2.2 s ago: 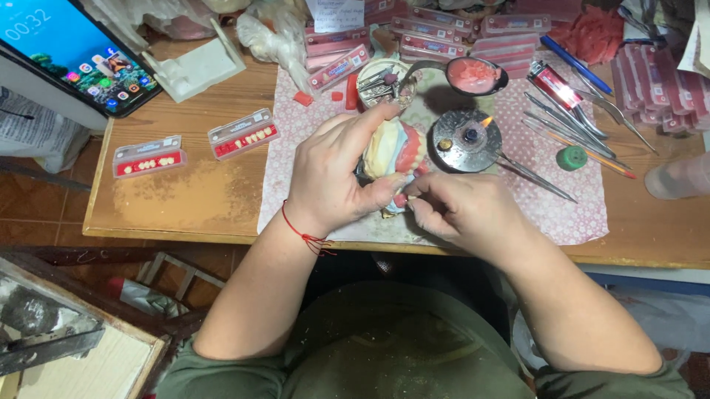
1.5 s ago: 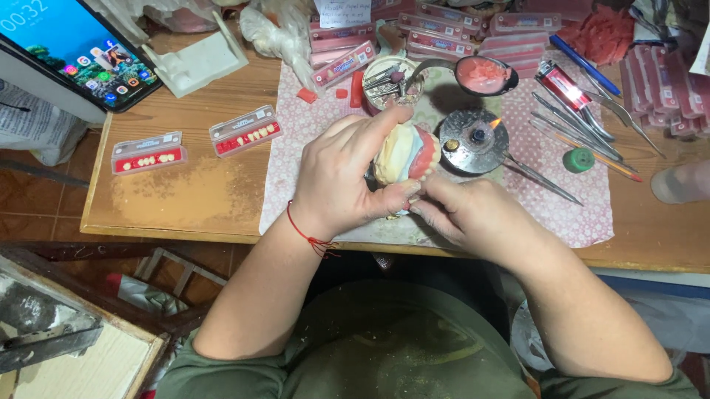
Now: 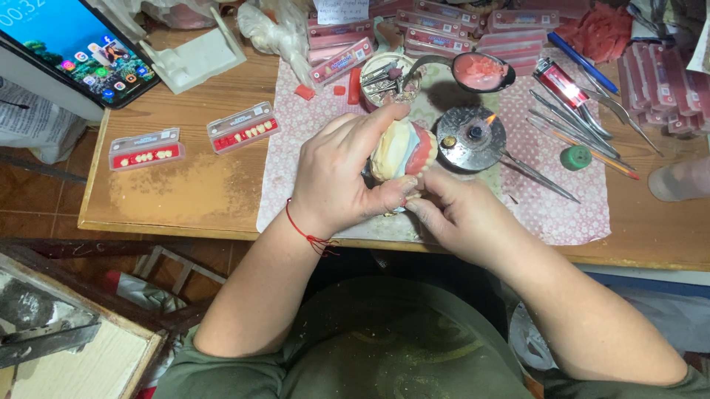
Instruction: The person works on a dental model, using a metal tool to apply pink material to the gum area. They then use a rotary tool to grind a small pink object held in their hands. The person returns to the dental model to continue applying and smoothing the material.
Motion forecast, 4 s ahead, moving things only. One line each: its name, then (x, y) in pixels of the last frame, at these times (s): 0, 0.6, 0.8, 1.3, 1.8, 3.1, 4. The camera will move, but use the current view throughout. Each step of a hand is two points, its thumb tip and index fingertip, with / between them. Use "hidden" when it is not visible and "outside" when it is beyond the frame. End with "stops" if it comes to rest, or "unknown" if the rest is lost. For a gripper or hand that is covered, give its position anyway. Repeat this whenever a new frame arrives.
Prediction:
right hand: (411, 205)/(410, 198) (409, 205)/(410, 197) (409, 204)/(412, 204) (409, 202)/(408, 202) (408, 207)/(414, 200) (407, 206)/(413, 201) (428, 215)/(437, 165)

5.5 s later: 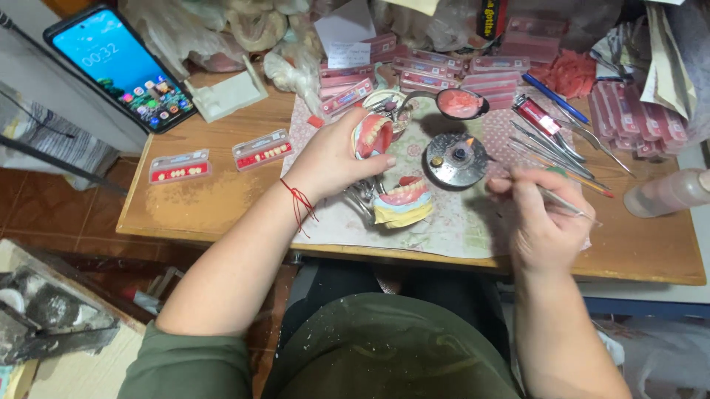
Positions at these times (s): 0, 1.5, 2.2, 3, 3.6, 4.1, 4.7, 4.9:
dental model on metal articulator: (383, 183) (408, 216) (409, 218) (409, 218) (409, 219) (407, 230) (412, 217) (412, 217)
metal wax spatula: (546, 194) (523, 198) (481, 217) (466, 218) (479, 204) (432, 192) (519, 113) (524, 101)
left hand: (393, 161)/(377, 125) (415, 178)/(419, 156) (414, 180)/(420, 152) (410, 179)/(416, 149) (415, 184)/(406, 158) (423, 176)/(405, 167) (415, 191)/(406, 163) (414, 192)/(406, 165)
right hand: (522, 177)/(516, 174) (503, 186)/(497, 166) (441, 202)/(462, 206) (424, 197)/(442, 203) (452, 189)/(467, 191) (405, 172)/(420, 180) (476, 91)/(501, 91) (476, 92)/(512, 83)

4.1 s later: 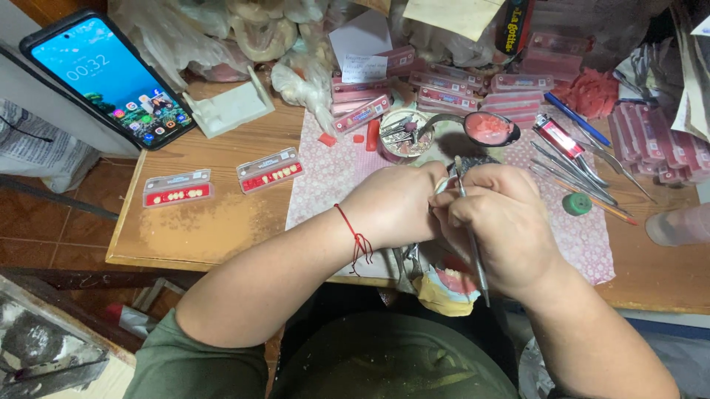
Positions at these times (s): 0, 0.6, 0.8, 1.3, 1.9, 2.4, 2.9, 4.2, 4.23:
dental model on metal articulator: (435, 266) (439, 251) (440, 251) (435, 250) (436, 252) (433, 260) stops
metal wax spatula: (472, 233) (563, 147) (568, 134) (603, 204) (551, 209) (544, 212) (542, 212) (490, 240) (489, 240)
left hand: (454, 209)/(430, 195) (443, 224)/(432, 192) (443, 225)/(432, 193) (441, 219)/(431, 192) (438, 218)/(443, 186) (444, 226)/(446, 196) (445, 223)/(443, 197) (446, 223)/(446, 207) (446, 223)/(445, 207)
right hand: (440, 209)/(459, 221) (515, 120)/(545, 122) (514, 120)/(556, 114) (575, 168)/(550, 155) (539, 197)/(532, 187) (549, 208)/(531, 197) (546, 210)/(533, 201) (511, 258)/(480, 241) (510, 257)/(479, 241)

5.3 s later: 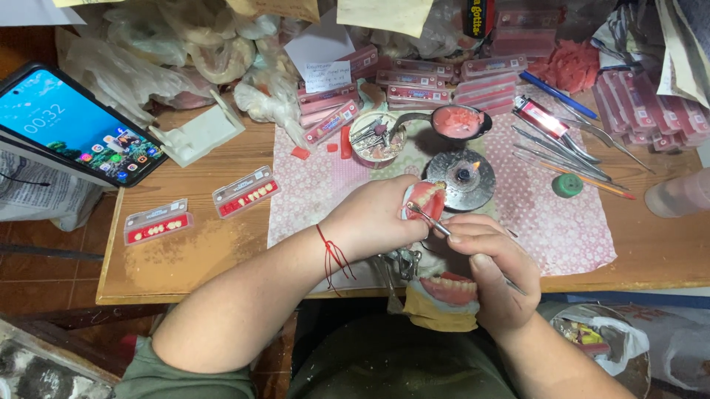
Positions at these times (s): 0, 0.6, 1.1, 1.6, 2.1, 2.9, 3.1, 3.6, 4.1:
dental model on metal articulator: (427, 264) (427, 265) (427, 266) (402, 250) (388, 242) (397, 243) (399, 244) (403, 246) (403, 226)
metal wax spatula: (461, 243) (468, 252) (488, 253) (537, 167) (550, 207) (529, 204) stops
left hand: (427, 226)/(423, 208) (432, 229)/(419, 210) (429, 230)/(425, 212) (403, 212)/(401, 194) (396, 215)/(388, 194) (412, 252)/(403, 190) (412, 247)/(408, 184) (415, 255)/(412, 188) (401, 231)/(397, 165)
right hand: (480, 257)/(453, 246) (482, 264)/(454, 250) (489, 268)/(464, 251) (536, 167)/(520, 161) (533, 196)/(532, 193) (531, 212)/(546, 216) (529, 225)/(530, 240) (417, 327)/(451, 265) (428, 278)/(456, 238)

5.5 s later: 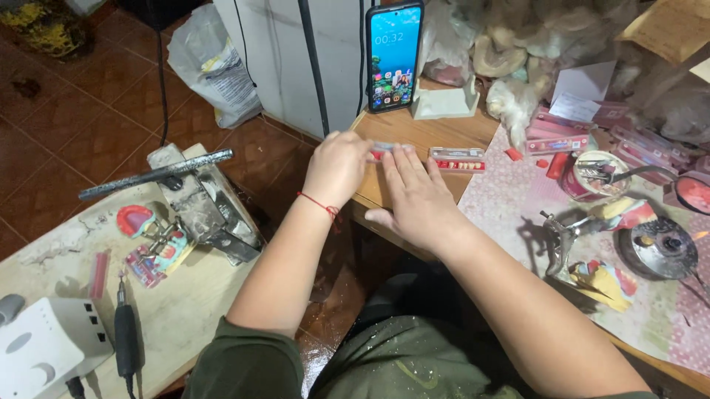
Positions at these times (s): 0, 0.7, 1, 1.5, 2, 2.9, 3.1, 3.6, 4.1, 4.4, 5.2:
clear case of denture teeth: (383, 152) (406, 169) (410, 168) (413, 164) (418, 158) stops
small artificial tooth: hidden hidden hidden hidden (425, 331) hidden hidden hidden hidden hidden outside
black rotary tool handpiece: (125, 332) (125, 332) (125, 332) (125, 332) (125, 332) (125, 332) (125, 325) (119, 397) (259, 302) (275, 307) (246, 373)
left hand: (366, 157)/(372, 150) (388, 180)/(394, 174) (394, 182)/(392, 177) (410, 180)/(404, 172) (435, 356)/(423, 347) (209, 396)/(215, 393) (157, 351)/(162, 350) outside (121, 365)/(118, 372) (124, 340)/(130, 340) outside
right hand: (366, 217)/(387, 158) (389, 237)/(410, 174) (389, 236)/(414, 175) (401, 220)/(425, 171) (424, 320)/(412, 322) (252, 396)/(269, 393) outside/(202, 398) outside (224, 315)/(228, 314) (246, 329)/(249, 312) outside/(217, 395)

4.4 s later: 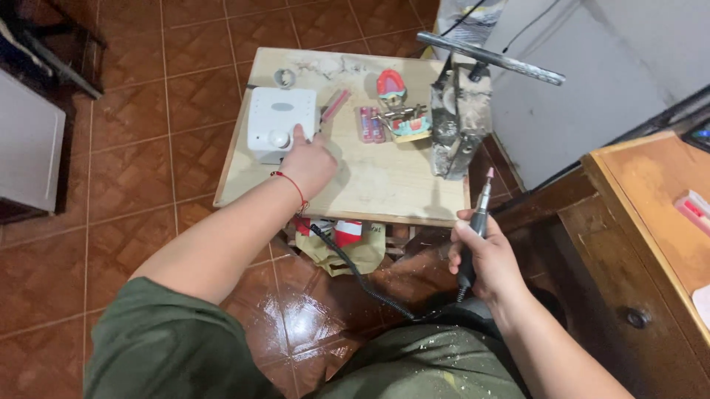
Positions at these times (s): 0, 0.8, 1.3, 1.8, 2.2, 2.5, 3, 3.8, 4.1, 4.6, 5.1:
black rotary tool handpiece: (477, 227) (447, 254) stops
left hand: (327, 163)/(325, 167) (419, 241)/(420, 238) (431, 248)/(427, 245) (425, 247)/(421, 246) (425, 247)/(420, 246) (424, 247)/(420, 246) (423, 248)/(421, 250) stops
right hand: (458, 223)/(460, 214) (436, 258)/(433, 249) (421, 255)/(433, 264) (421, 258)/(435, 270) (422, 257)/(435, 268) (421, 255)/(435, 267) (421, 256)/(437, 263) (421, 256)/(434, 265) (423, 254)/(429, 271) (425, 252)/(436, 271) (419, 251)/(440, 263)

